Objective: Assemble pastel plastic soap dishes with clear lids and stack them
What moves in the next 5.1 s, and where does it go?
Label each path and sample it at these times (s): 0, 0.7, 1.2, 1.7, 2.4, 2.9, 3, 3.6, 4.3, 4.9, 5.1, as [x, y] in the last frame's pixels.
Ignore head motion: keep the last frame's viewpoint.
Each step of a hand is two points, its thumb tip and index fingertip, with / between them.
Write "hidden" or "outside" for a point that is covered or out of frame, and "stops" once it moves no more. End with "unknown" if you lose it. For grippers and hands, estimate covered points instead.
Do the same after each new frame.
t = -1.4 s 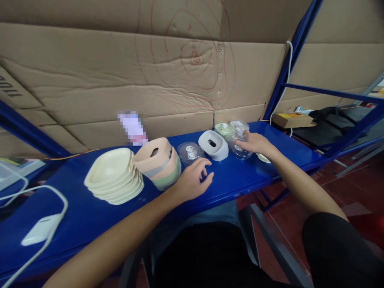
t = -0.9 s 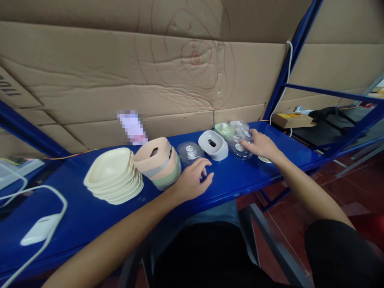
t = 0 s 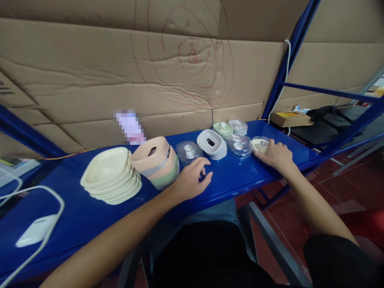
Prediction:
cream soap dish tray: [260, 146] [211, 132] [197, 152] [197, 156] [198, 158] [196, 157] [196, 157] [194, 157] [195, 158] hidden hidden
clear plastic lid: [262, 144] [215, 128] [199, 145] [252, 115] [261, 143] [263, 145] [263, 145] [263, 145] [263, 145] [261, 143] [265, 130]
grey slotted soap dish shell: [212, 143] [212, 143] [212, 143] [212, 143] [212, 143] [208, 140] [208, 140] [195, 147] [194, 150] [198, 155] [199, 156]
left hand: [210, 173]/[211, 166] [204, 163]/[201, 150] [203, 161]/[202, 143] [199, 157]/[202, 153] [198, 156]/[204, 153] [197, 155]/[201, 152] [197, 155]/[201, 151] [198, 154]/[201, 144] [198, 153]/[198, 143] [204, 158]/[201, 155] [207, 160]/[202, 155]
right hand: [252, 150]/[270, 144] [213, 145]/[218, 124] [207, 170]/[200, 140] [241, 127]/[256, 109] [253, 136]/[257, 127] [211, 154]/[214, 144] [211, 153]/[214, 144] [209, 157]/[207, 153] [205, 165]/[198, 141] [254, 145]/[267, 139] [258, 135]/[271, 129]

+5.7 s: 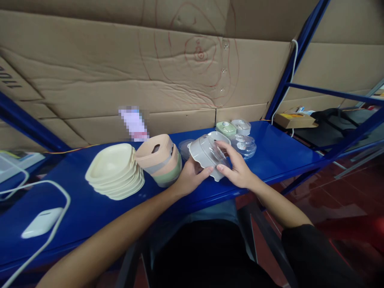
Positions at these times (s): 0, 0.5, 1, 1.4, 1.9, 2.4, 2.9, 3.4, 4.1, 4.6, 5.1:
clear plastic lid: [213, 149] [209, 148] [203, 114] [201, 115] [203, 130] [203, 130] [202, 130] [202, 130] [209, 129] stops
grey slotted soap dish shell: [208, 156] [205, 153] [203, 120] [201, 120] [202, 134] [203, 134] [202, 134] [202, 134] [208, 132] stops
grey slotted soap dish shell: [221, 137] [221, 137] [221, 137] [221, 137] [221, 137] [221, 137] [221, 137] [221, 137] [221, 137] [221, 137] [220, 146]
left hand: [218, 167]/[213, 149] [207, 159]/[210, 150] [214, 166]/[210, 151] [214, 168]/[211, 155] [216, 170]/[212, 156] [216, 172]/[214, 158] [215, 172]/[213, 159] [215, 173]/[214, 160] [216, 179]/[220, 167] [217, 181]/[220, 173] [213, 171]/[216, 164]
right hand: [215, 167]/[213, 142] [207, 171]/[208, 136] [200, 123]/[209, 110] [198, 127]/[209, 111] [201, 139]/[209, 125] [198, 134]/[207, 129] [199, 135]/[206, 129] [201, 133]/[205, 123] [232, 130]/[240, 127] [221, 132]/[228, 129] [225, 134]/[224, 133]

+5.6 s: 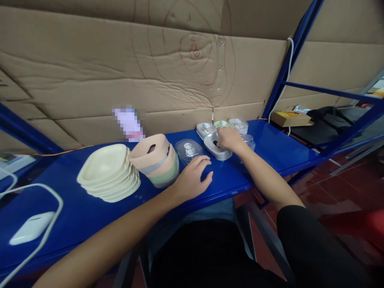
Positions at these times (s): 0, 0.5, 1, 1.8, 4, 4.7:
grey slotted soap dish shell: [217, 146] [210, 140] [202, 156] [204, 155] hidden [206, 140]
grey slotted soap dish shell: hidden [211, 147] [205, 160] [209, 160] [224, 156] [224, 156]
cream soap dish tray: [103, 164] [103, 164] [103, 164] [103, 164] hidden [204, 148]
left hand: [210, 171]/[213, 165] [214, 166]/[207, 151] [213, 163]/[208, 146] [216, 159]/[213, 144] unknown
right hand: [219, 144]/[219, 134] [207, 140]/[203, 131] [199, 152]/[194, 148] [213, 167]/[193, 142] [232, 135]/[207, 123] [213, 153]/[194, 129]

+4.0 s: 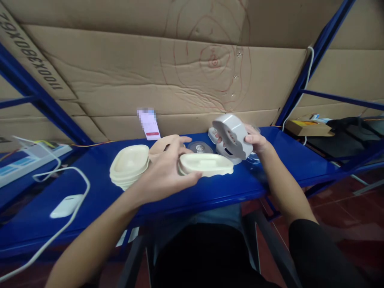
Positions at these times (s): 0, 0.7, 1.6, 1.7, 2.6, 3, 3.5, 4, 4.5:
grey slotted soap dish shell: [232, 134] [220, 144] [219, 144] [219, 144] [212, 144] [219, 158] [217, 160] [215, 156] [213, 154]
cream soap dish tray: hidden [215, 151] [214, 152] [214, 152] [206, 151] hidden hidden hidden hidden
clear plastic lid: [258, 147] [258, 147] [258, 147] [258, 147] [258, 147] [255, 149] [253, 150] [219, 142] [216, 145]
right hand: [244, 141]/[220, 127] [224, 156]/[207, 132] [221, 156]/[206, 132] [221, 156]/[206, 132] [212, 157]/[204, 127] [224, 130]/[222, 135] [239, 148]/[247, 138] [217, 157]/[211, 136] [216, 159]/[208, 138]

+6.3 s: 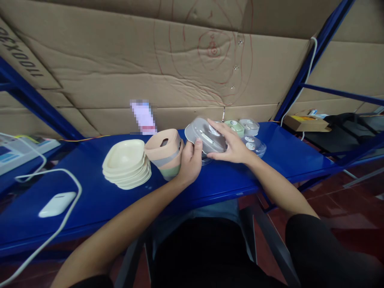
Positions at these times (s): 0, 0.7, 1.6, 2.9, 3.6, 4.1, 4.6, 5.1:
grey slotted soap dish shell: [204, 138] [195, 128] [199, 134] stops
grey slotted soap dish shell: [231, 147] [231, 147] [231, 147] [231, 147] [231, 147] [231, 150] [223, 128] [220, 126]
clear plastic lid: [206, 132] [195, 124] [198, 129] stops
clear plastic lid: [253, 146] [253, 146] [253, 146] [250, 142] [228, 141] [227, 142] [223, 118] [223, 117]
left hand: [202, 139]/[205, 137] [215, 165]/[214, 151] [217, 167]/[216, 153] [220, 164]/[222, 160] [220, 165]/[223, 163] [220, 164]/[222, 163] [169, 121]/[164, 115] [142, 161]/[103, 146]
right hand: [207, 157]/[205, 119] [189, 132]/[199, 121] [195, 123]/[206, 121] [243, 145]/[245, 139] [217, 144]/[224, 135] [216, 151]/[222, 137] [216, 128]/[226, 109] [213, 128]/[227, 105]

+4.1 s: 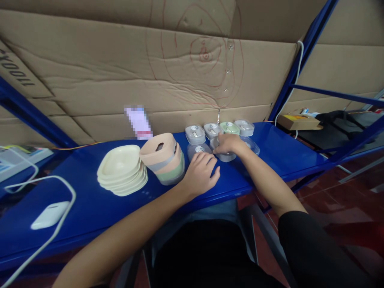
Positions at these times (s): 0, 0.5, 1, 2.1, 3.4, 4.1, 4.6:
grey slotted soap dish shell: [224, 151] [214, 131] [212, 129] [216, 120] [215, 138] [212, 139] [212, 139]
clear plastic lid: [222, 144] [216, 121] [216, 119] [223, 113] [218, 129] stops
cream soap dish tray: [119, 162] [119, 162] [119, 162] hidden [208, 144] [207, 146] hidden
left hand: [217, 166]/[218, 165] [163, 126]/[158, 120] [137, 166]/[98, 153] unknown
right hand: [213, 153]/[218, 138] [211, 130]/[220, 111] [208, 130]/[221, 107] [215, 124]/[217, 103] [214, 146]/[202, 118] [213, 150]/[201, 117] [215, 151]/[203, 115]

